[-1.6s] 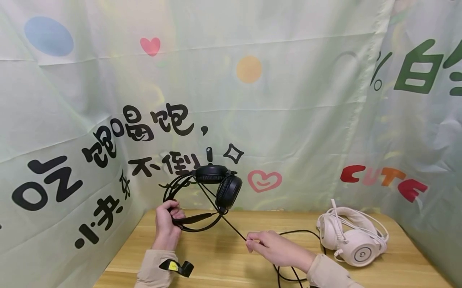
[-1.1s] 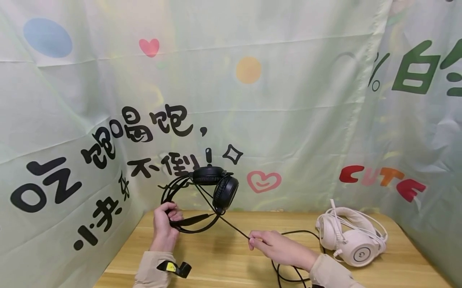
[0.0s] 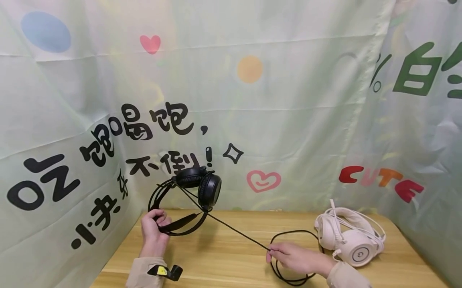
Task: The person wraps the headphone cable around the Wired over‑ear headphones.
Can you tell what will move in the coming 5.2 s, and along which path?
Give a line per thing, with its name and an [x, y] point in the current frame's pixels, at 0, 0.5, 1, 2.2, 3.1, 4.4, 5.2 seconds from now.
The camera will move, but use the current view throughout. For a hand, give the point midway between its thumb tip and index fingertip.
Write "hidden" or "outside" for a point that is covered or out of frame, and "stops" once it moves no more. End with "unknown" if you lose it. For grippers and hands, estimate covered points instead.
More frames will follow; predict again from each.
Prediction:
black wired over-ear headphones: [186, 200] [195, 208] [205, 214] [223, 233] [229, 243] [228, 239] [223, 231]
left hand: [162, 215] [166, 215] [176, 211] [200, 215] [212, 221] [215, 217] [211, 210]
right hand: [273, 260] [275, 253] [276, 241] [277, 217] [266, 207] [261, 200] [269, 189]

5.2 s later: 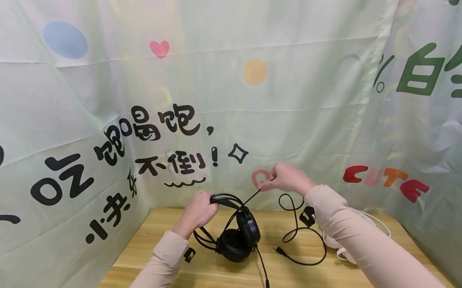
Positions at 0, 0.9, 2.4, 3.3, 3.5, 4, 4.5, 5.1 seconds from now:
black wired over-ear headphones: [229, 228] [228, 227] [218, 211] [211, 208] [209, 207] [211, 206] [210, 202] [210, 199]
left hand: [217, 208] [220, 207] [199, 197] [186, 206] stops
right hand: [273, 188] [266, 181] [265, 187] [260, 194] [257, 198] [248, 216] [247, 238] [252, 248]

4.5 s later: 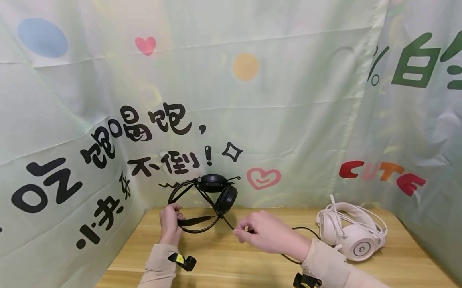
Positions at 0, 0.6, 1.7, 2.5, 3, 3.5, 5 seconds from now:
black wired over-ear headphones: [204, 202] [204, 199] [208, 200] [212, 211] [212, 218] [213, 226] [217, 242]
left hand: [181, 210] [181, 210] [183, 208] [183, 211] [186, 210] [184, 216] [194, 219]
right hand: [241, 239] [247, 249] [252, 247] [259, 246] [269, 244] [274, 241] [281, 219]

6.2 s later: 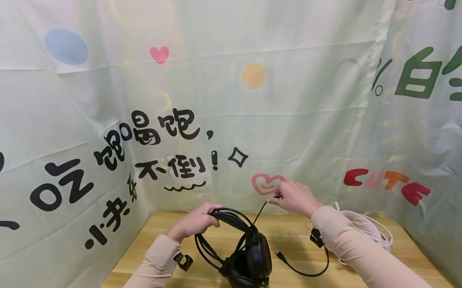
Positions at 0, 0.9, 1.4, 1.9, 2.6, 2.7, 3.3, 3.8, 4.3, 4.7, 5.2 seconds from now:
black wired over-ear headphones: [236, 248] [235, 244] [235, 235] [231, 224] [227, 218] [224, 218] [219, 212] [220, 208] [218, 205] [218, 203] [216, 198]
left hand: [225, 225] [225, 220] [221, 210] [214, 203] [208, 201] [205, 201] [195, 200] stops
right hand: [278, 205] [264, 202] [263, 201] [267, 196] [267, 197] [267, 196] [266, 194] [258, 201] [247, 206] [245, 213] [240, 225]

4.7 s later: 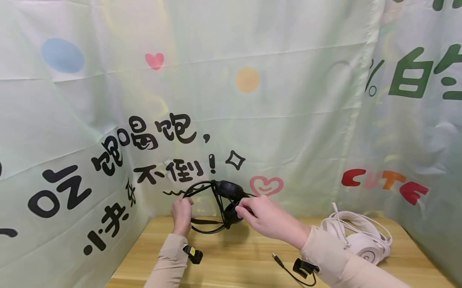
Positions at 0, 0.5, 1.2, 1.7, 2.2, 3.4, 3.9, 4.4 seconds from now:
black wired over-ear headphones: [215, 206] [214, 201] [217, 197] [218, 193] [219, 195] [214, 212] [218, 222] [229, 236]
left hand: [194, 203] [193, 204] [192, 205] [194, 203] [193, 203] [187, 206] [190, 211] [204, 215]
right hand: [241, 215] [236, 227] [242, 238] [246, 236] [250, 232] [280, 232] [282, 228] [278, 224]

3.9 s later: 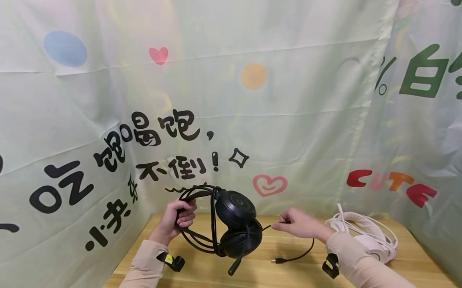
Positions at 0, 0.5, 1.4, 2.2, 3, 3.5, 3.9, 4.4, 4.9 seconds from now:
black wired over-ear headphones: [221, 222] [232, 236] [238, 239] [239, 236] [228, 225] [224, 217] [224, 212] [228, 209] [229, 207]
left hand: [193, 210] [207, 214] [223, 214] [231, 214] [219, 203] [208, 199] stops
right hand: [286, 229] [282, 225] [280, 213] [274, 201] [274, 197] [269, 200] [264, 205] [259, 214] [253, 225]

